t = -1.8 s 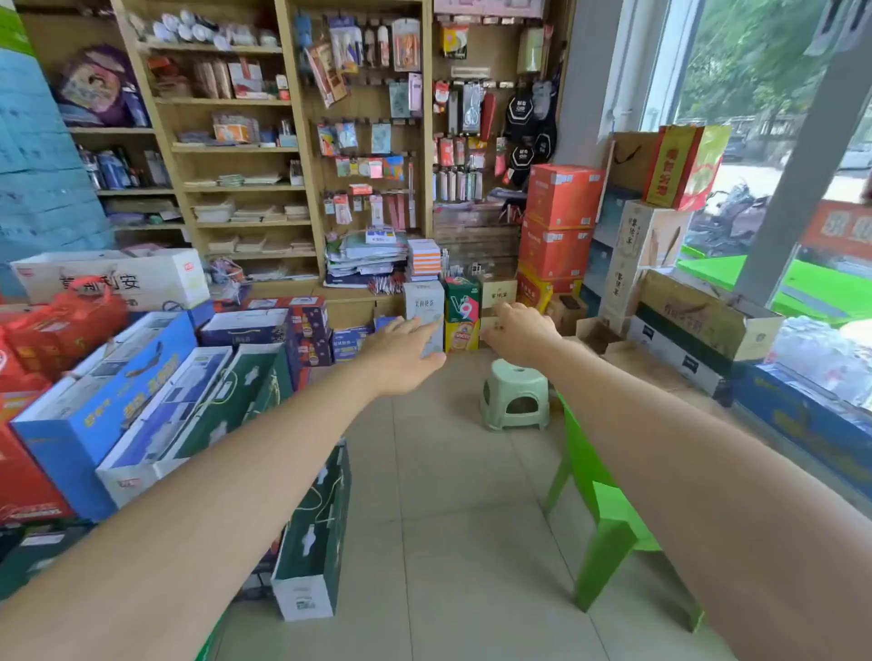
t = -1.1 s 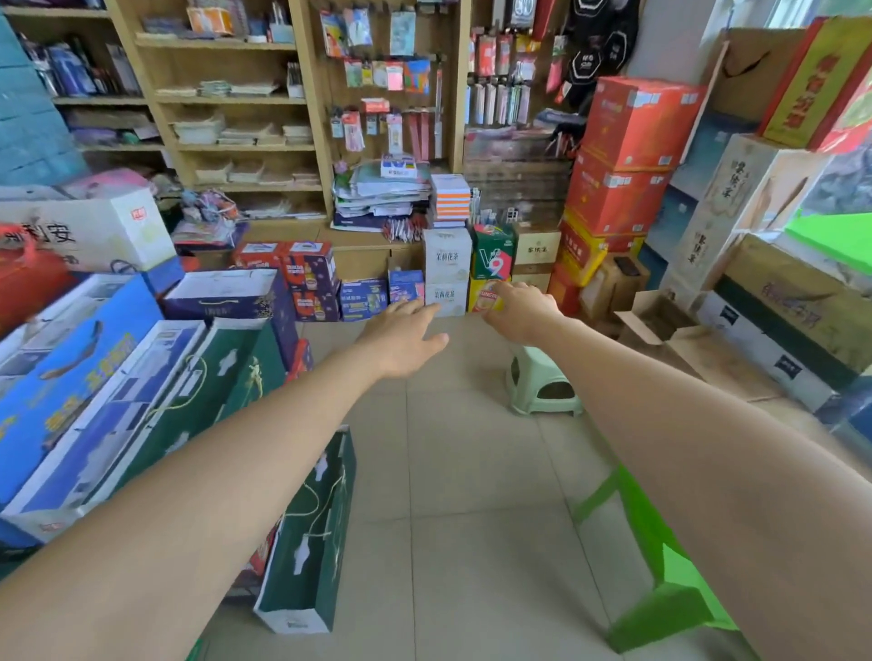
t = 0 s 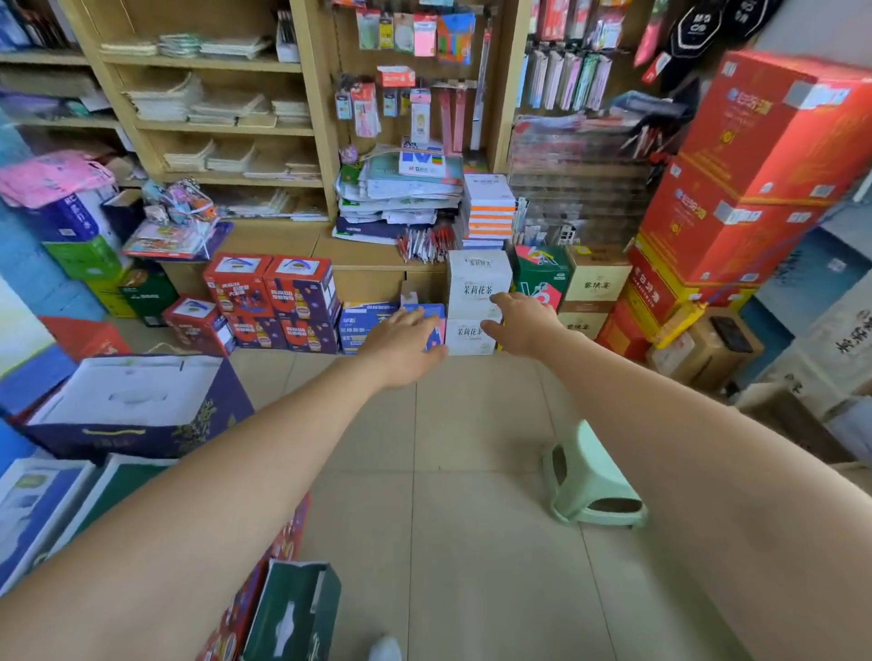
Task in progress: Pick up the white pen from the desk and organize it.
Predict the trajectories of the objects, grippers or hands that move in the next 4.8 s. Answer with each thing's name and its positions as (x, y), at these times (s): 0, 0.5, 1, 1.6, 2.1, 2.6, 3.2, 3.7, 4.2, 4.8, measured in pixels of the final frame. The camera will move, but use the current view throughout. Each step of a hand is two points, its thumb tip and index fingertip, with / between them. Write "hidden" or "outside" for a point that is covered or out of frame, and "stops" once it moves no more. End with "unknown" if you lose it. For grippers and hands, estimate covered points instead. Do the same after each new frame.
left hand: (446, 342)/(437, 307) (407, 244)/(404, 226) (402, 189)/(400, 179) (390, 154)/(388, 148) (388, 153)/(389, 150) (396, 190)/(396, 189) (400, 240)/(400, 240) (399, 248)/(396, 249) (399, 245)/(398, 245) (409, 239)/(405, 238)
right hand: (483, 319)/(494, 294) (438, 234)/(451, 223) (423, 182)/(433, 174) (411, 154)/(418, 153) (410, 152)/(417, 150) (416, 191)/(421, 192) (421, 238)/(424, 239) (420, 245)/(426, 243) (415, 245)/(420, 247) (413, 242)/(416, 243)

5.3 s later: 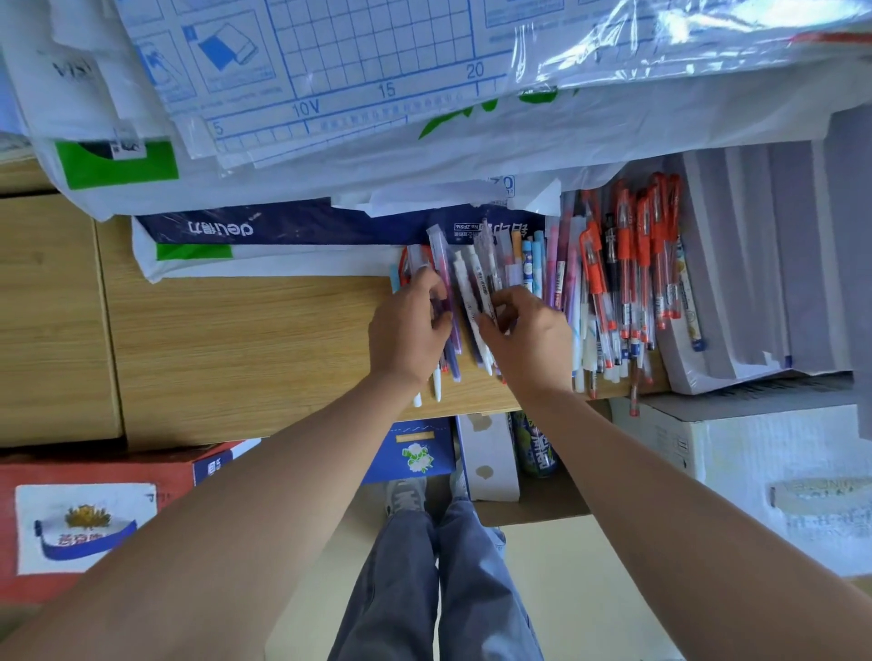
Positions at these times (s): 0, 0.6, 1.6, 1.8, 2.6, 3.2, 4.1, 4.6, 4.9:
bunch of white pens: (436, 368) hidden (373, 374) (353, 378) (337, 373) (325, 380) (366, 419) (404, 416) (406, 394)
left hand: (444, 314)/(440, 301) (471, 284)/(442, 285) (374, 342)/(376, 333) (356, 330)/(361, 337) (350, 336)/(360, 344) (339, 341)/(353, 348) (373, 344)/(396, 356) (415, 356)/(417, 366) (408, 340)/(420, 350)
right hand: (483, 313)/(493, 309) (506, 308)/(516, 319) (431, 356)/(433, 355) (461, 339)/(470, 361) (414, 345)/(437, 348) (433, 351)/(445, 372) (365, 409)/(384, 440) (501, 371)/(499, 375) (458, 378)/(461, 378)

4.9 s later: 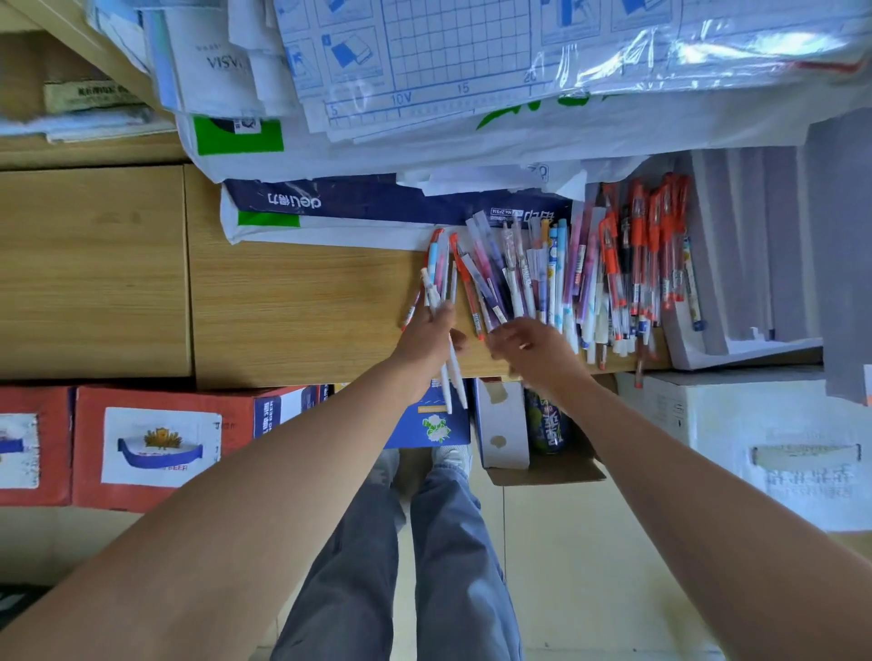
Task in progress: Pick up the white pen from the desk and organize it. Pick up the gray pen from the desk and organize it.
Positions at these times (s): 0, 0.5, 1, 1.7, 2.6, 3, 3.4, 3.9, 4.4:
bunch of white pens: (444, 343) (354, 322) (80, 363) outside outside outside outside outside outside
left hand: (447, 300)/(456, 311) (338, 288)/(318, 271) (77, 323)/(85, 309) outside outside outside outside outside (214, 355)/(239, 316)
right hand: (488, 335)/(489, 338) (369, 353)/(369, 370) (96, 395)/(96, 405) outside/(2, 360) outside/(7, 309) (3, 314)/outside (15, 332)/outside (46, 313)/(52, 282) (294, 363)/(308, 319)

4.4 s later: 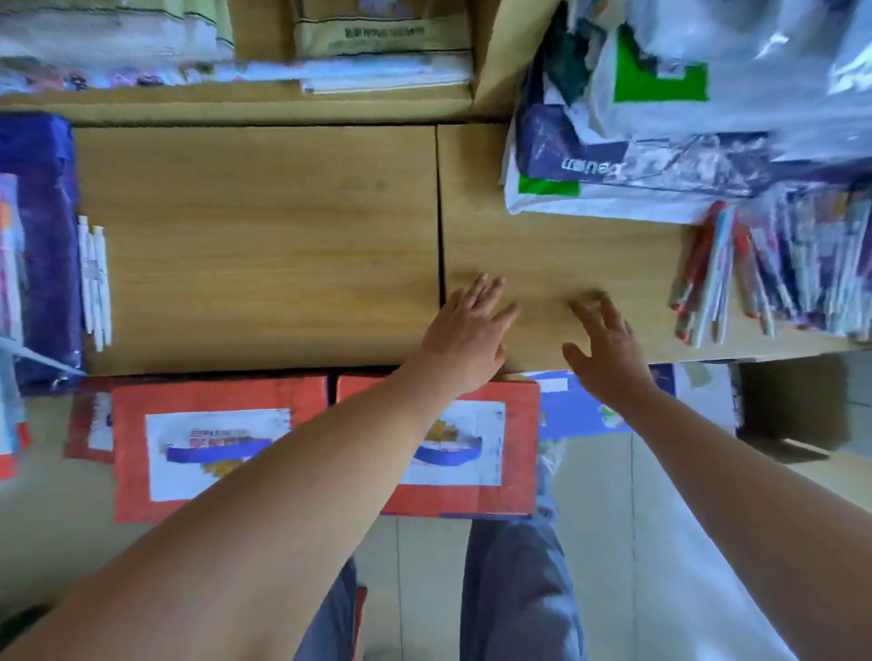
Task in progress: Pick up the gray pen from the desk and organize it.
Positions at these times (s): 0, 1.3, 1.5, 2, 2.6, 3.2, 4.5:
bunch of gray pens: hidden (737, 284) (737, 284) (737, 284) (670, 301) (690, 298) (758, 313)
left hand: (498, 338)/(517, 296) (712, 325)/(731, 301) (699, 315)/(707, 296) (740, 295)/(716, 304) (686, 273)/(690, 291) (709, 271)/(705, 287) (757, 288)/(770, 306)
right hand: (567, 347)/(574, 300) (763, 315)/(773, 312) (750, 316)/(765, 319) (767, 336)/(778, 338) (707, 286)/(732, 290) (746, 294)/(733, 307) (775, 315)/(758, 345)

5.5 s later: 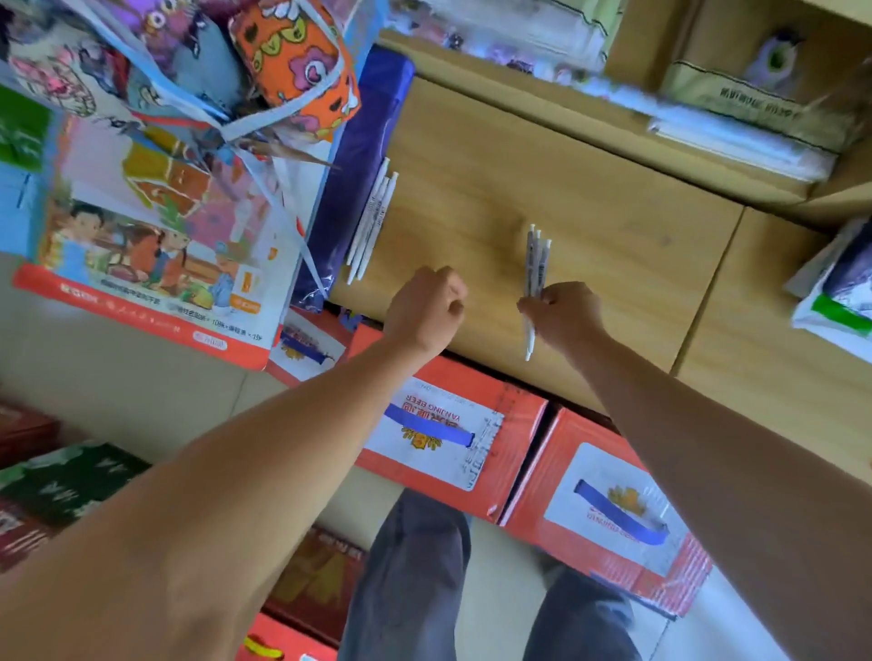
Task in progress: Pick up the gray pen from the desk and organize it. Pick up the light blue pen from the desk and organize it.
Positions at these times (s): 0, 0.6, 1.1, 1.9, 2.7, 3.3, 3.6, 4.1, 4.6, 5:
bunch of gray pens: (535, 284) (531, 282) (496, 270) (483, 272) stops
left hand: (452, 299)/(461, 292) (515, 270)/(528, 220) (480, 286)/(488, 244) (659, 364)/(676, 346) outside outside outside outside outside outside
right hand: (524, 303)/(534, 321) (548, 294)/(557, 289) (500, 271)/(510, 262) (724, 397)/(724, 376) outside outside outside outside outside outside

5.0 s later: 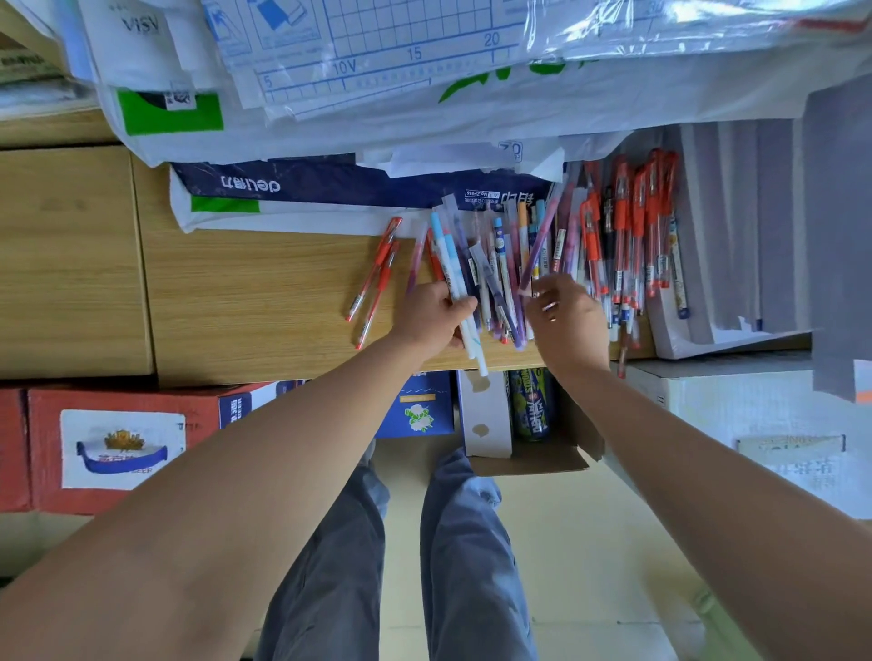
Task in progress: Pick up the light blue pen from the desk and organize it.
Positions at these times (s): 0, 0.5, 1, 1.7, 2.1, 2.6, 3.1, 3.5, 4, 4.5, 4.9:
bunch of light blue pens: (459, 292) (452, 295) (457, 295) (448, 296) (444, 299) (432, 294) (314, 301) (290, 310) (334, 303) (406, 295) (416, 295)
single white pen: hidden hidden hidden hidden hidden (506, 287) (318, 281) (258, 289) stops
left hand: (471, 299)/(463, 308) (465, 304)/(453, 313) (468, 301)/(462, 309) (459, 302)/(455, 309) (455, 305)/(451, 309) (441, 298)/(438, 310) (314, 301)/(317, 315) (285, 310)/(295, 318) (337, 297)/(345, 310) (412, 295)/(415, 306) (427, 292)/(427, 307)
right hand: (532, 296)/(531, 287) (539, 299)/(551, 289) (526, 294)/(537, 289) (544, 300)/(548, 300) (517, 300)/(533, 301) (517, 303)/(527, 316) (354, 307)/(355, 305) (332, 304)/(342, 305) (323, 336)/(333, 341) (495, 309)/(502, 304) (495, 313)/(495, 300)

